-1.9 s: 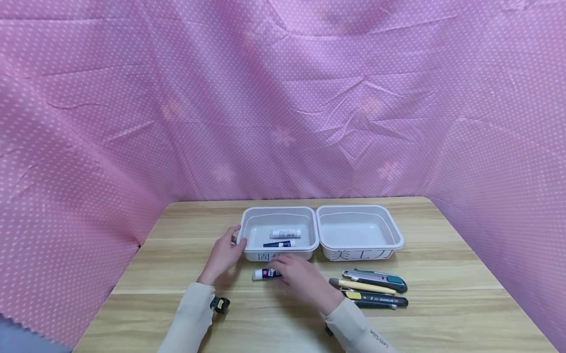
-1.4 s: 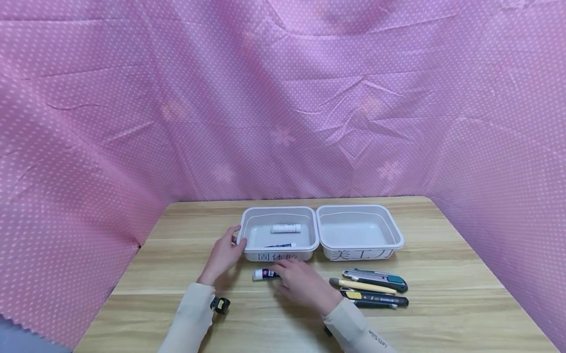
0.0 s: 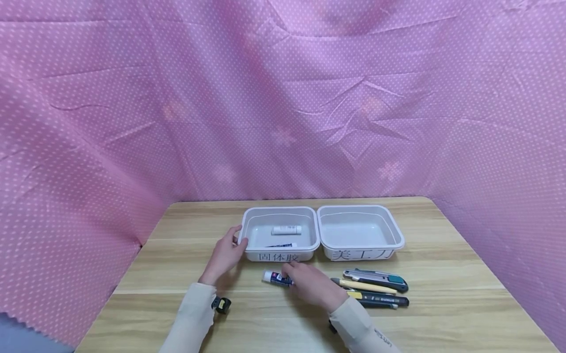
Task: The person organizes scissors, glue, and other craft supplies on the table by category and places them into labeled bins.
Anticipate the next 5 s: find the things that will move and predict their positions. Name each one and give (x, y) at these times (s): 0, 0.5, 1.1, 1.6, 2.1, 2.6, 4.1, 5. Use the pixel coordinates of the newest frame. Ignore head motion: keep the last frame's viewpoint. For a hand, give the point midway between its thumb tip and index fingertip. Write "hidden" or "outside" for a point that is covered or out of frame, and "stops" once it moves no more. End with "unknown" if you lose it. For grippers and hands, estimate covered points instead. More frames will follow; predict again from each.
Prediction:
large navy and white glue stick: (278, 278) (277, 281) (274, 273) (273, 268) (279, 252) (276, 238) (277, 242) (280, 236)
right hand: (283, 283) (283, 280) (279, 274) (278, 270) (283, 255) (281, 240) stops

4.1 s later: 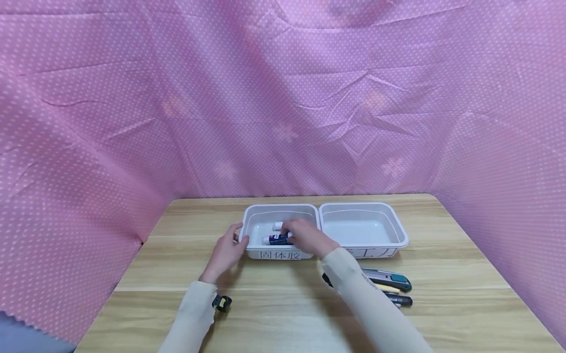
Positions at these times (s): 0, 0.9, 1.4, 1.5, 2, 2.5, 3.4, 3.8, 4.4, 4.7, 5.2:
right hand: (281, 237) (283, 236) (286, 233) (289, 232) (303, 232) (331, 249) (385, 268) (382, 281) (377, 294) (379, 294) (382, 294)

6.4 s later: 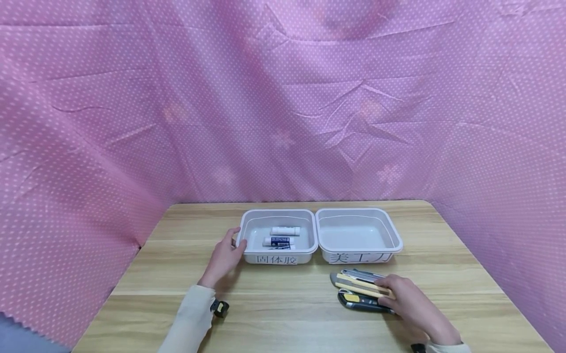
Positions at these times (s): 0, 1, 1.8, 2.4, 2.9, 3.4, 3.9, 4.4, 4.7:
pale yellow utility knife: (363, 285) (364, 272) (361, 248) (359, 219) (348, 211) (346, 220) (344, 231) (345, 236) (346, 238)
right hand: (370, 293) (371, 274) (371, 252) (372, 223) (361, 215) (355, 224) (353, 234) (352, 237) (353, 240)

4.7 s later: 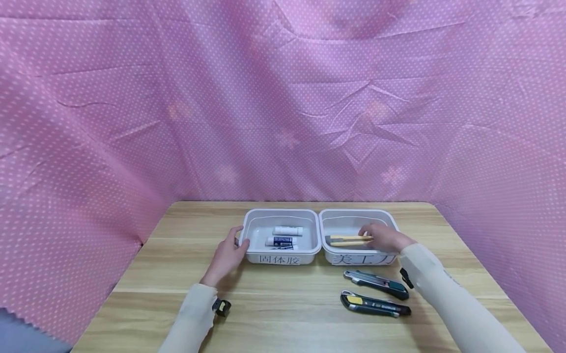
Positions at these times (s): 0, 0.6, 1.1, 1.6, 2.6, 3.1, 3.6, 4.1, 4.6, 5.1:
right hand: (357, 241) (361, 242) (361, 237) (356, 227) (358, 257) (372, 286) (375, 303) (375, 309) (377, 309) (380, 311)

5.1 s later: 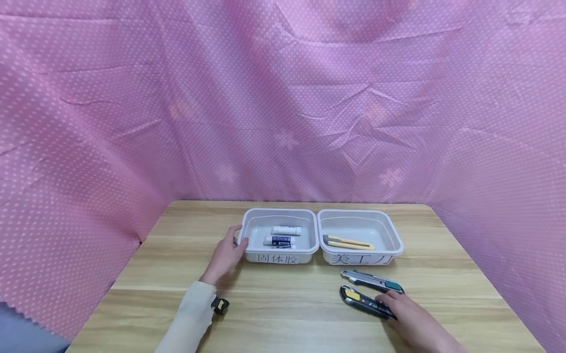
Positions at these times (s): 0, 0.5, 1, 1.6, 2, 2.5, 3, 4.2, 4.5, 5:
black utility knife with yellow slider: (371, 304) (371, 306) (371, 295) (372, 277) (371, 260) (366, 240) (358, 231) (355, 238) stops
right hand: (376, 312) (376, 313) (378, 299) (377, 280) (378, 264) (372, 244) (366, 233) (360, 238) stops

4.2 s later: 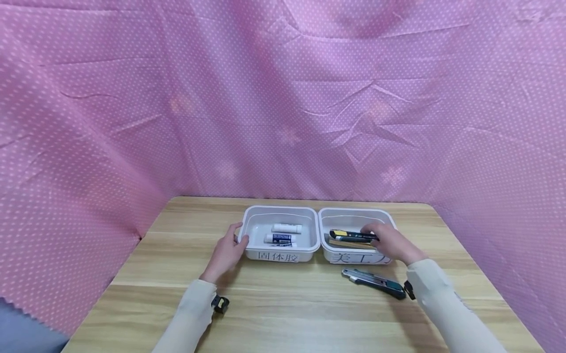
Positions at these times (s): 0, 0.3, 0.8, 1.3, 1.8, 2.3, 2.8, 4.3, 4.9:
right hand: (361, 237) (360, 238) (358, 239) (359, 235) (360, 234) (364, 237) (368, 251) (374, 287) (373, 287)

